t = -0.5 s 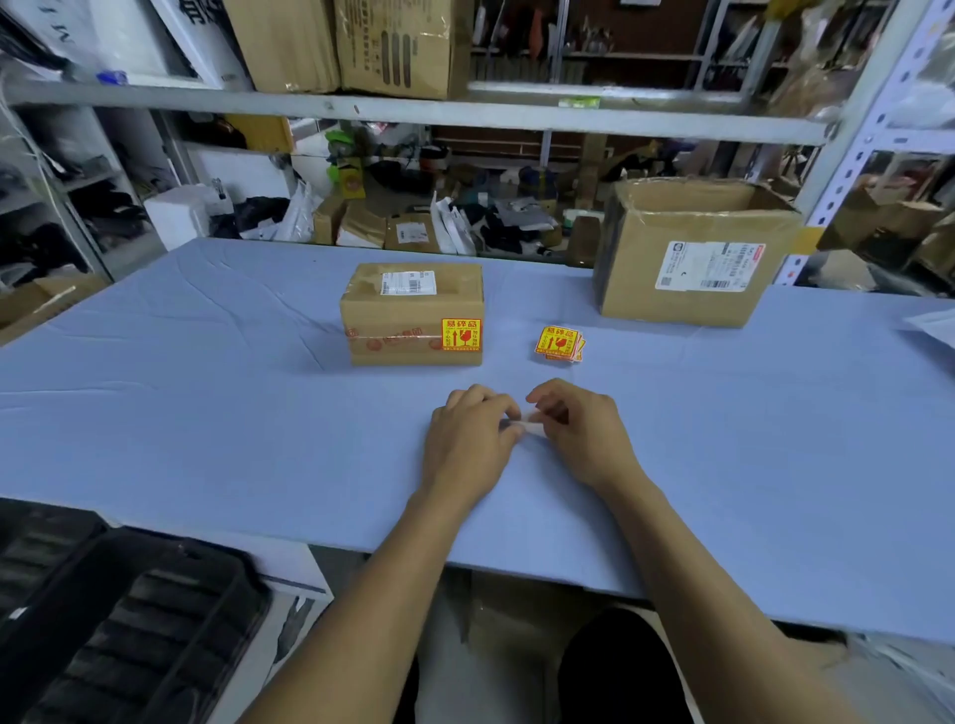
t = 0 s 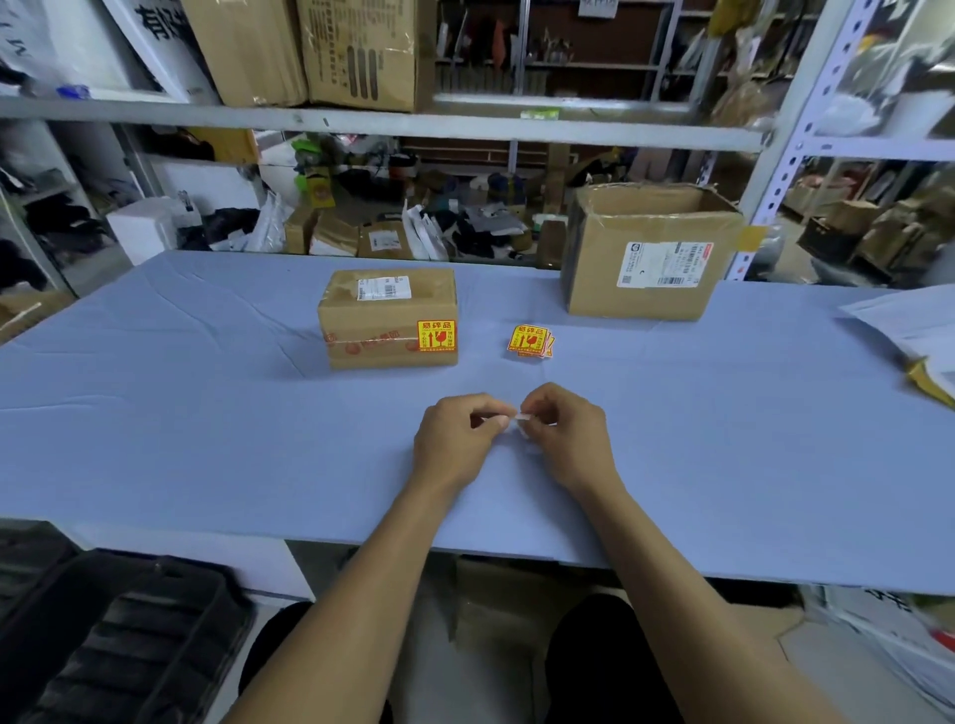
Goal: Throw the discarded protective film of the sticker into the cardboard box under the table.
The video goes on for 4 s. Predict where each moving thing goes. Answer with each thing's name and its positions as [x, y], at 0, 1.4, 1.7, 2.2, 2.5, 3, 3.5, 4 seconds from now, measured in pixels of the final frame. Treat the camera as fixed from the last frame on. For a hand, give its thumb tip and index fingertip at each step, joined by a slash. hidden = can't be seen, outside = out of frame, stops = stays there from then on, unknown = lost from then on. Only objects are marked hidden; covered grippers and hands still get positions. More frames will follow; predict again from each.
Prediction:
small white sticker backing film: [521, 418] [517, 422] [554, 379] [628, 172] hidden hidden hidden hidden
small sealed cardboard box with yellow sticker: [389, 318] [389, 318] [389, 318] [389, 318] [389, 318] [389, 318] [393, 311] [418, 314]
left hand: [503, 419]/[513, 414] [508, 428]/[517, 423] [554, 378]/[551, 383] [624, 163]/[618, 162] [613, 178]/[607, 185] [451, 265]/[441, 233] [358, 334]/[348, 263] [394, 345]/[373, 279]
right hand: [528, 420]/[525, 420] [518, 421]/[523, 429] [563, 371]/[554, 384] [692, 188]/[690, 198] [674, 180]/[663, 187] [525, 232]/[526, 245] [441, 300]/[446, 271] [455, 321]/[467, 275]

